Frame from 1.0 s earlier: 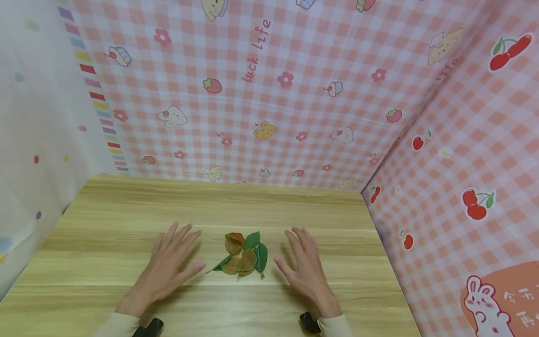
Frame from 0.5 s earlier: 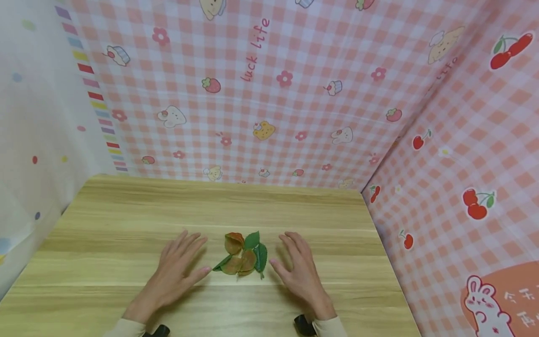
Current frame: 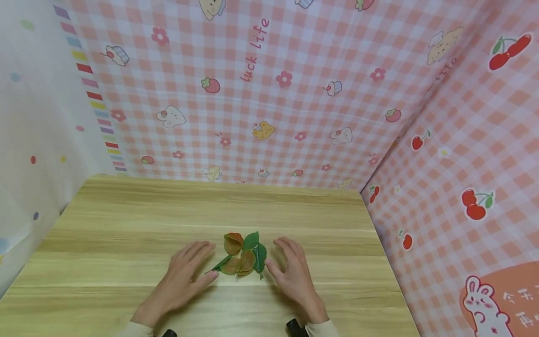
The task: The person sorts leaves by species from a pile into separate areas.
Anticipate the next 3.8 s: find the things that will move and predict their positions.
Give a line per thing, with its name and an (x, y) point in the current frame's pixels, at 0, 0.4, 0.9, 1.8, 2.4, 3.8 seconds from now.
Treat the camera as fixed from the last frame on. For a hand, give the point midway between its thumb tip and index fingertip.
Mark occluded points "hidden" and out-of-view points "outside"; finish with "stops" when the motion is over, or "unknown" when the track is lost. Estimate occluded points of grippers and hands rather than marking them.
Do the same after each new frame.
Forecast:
orange-red leaf: (232, 245) (232, 245) (232, 245) (229, 251) (221, 248) (198, 240)
left hand: (217, 254) (222, 254) (232, 250) (238, 248) (233, 245) (196, 225)

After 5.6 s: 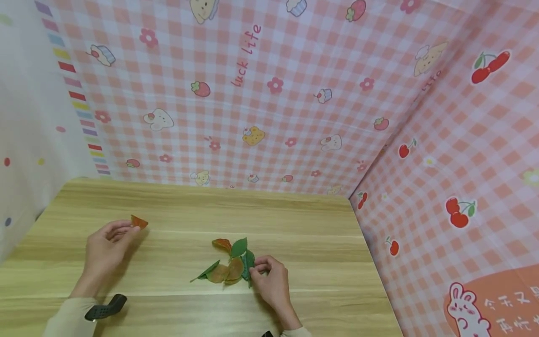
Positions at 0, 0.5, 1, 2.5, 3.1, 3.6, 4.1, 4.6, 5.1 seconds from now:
orange-red leaf: (139, 222) (132, 220) (126, 219) (119, 216) stops
green oval leaf: (249, 260) (249, 259) (249, 260) (252, 260) (264, 254) (270, 243) (270, 236) (267, 230) (266, 225)
left hand: (142, 223) (133, 219) (126, 219) (120, 219) stops
right hand: (251, 262) (251, 262) (251, 262) (255, 261) (269, 250) (275, 240) (275, 232) (272, 226) (270, 222)

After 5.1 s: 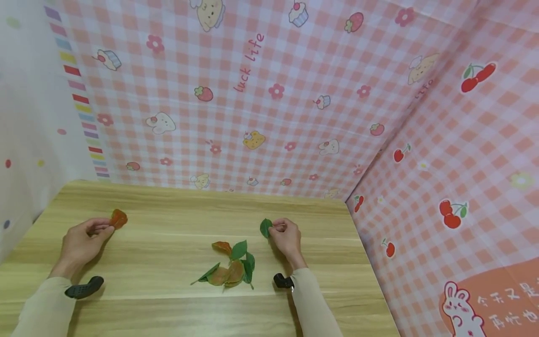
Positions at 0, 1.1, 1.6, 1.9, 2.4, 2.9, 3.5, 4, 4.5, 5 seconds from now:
left hand: (119, 222) (121, 221) (117, 215) (110, 213) (140, 216) (185, 231) (215, 238) (222, 244) stops
right hand: (269, 224) (268, 224) (269, 223) (272, 223) (273, 229) (265, 245) (256, 261) (250, 264) stops

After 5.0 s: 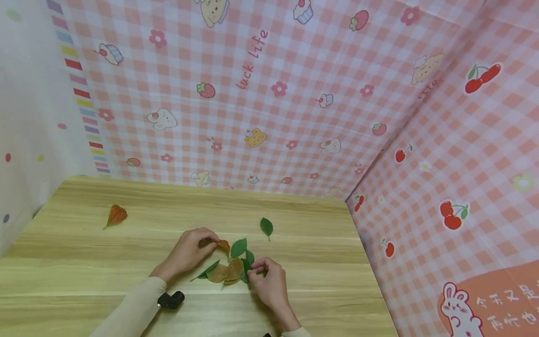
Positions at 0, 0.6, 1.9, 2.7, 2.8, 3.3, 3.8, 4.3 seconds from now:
orange-red leaf: (222, 244) (220, 242) (205, 229) (192, 218) (190, 218) (185, 223) (161, 223) (139, 222)
left hand: (220, 241) (215, 234) (199, 223) (193, 218) (192, 219) (184, 223) (162, 227) (140, 226)

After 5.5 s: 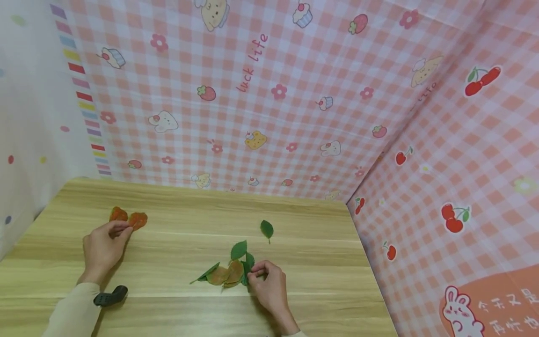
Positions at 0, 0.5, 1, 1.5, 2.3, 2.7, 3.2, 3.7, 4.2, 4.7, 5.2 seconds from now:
green oval leaf: (246, 271) (246, 271) (248, 271) (255, 269) (273, 249) (279, 242) (283, 236) (282, 233) stops
right hand: (250, 269) (250, 269) (253, 269) (261, 265) (277, 248) (284, 241) (288, 233) (286, 231) stops

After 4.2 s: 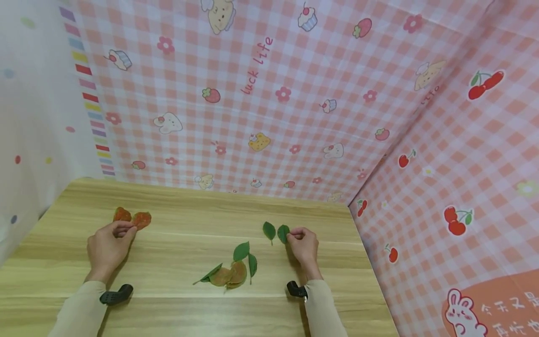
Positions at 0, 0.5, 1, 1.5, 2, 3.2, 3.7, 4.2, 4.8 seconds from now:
left hand: (139, 224) (139, 224) (139, 225) (140, 224) (139, 226) (168, 241) (198, 258) (226, 281) (229, 279)
right hand: (287, 232) (287, 231) (286, 231) (286, 230) (286, 231) (286, 242) (266, 252) (251, 253) (250, 252)

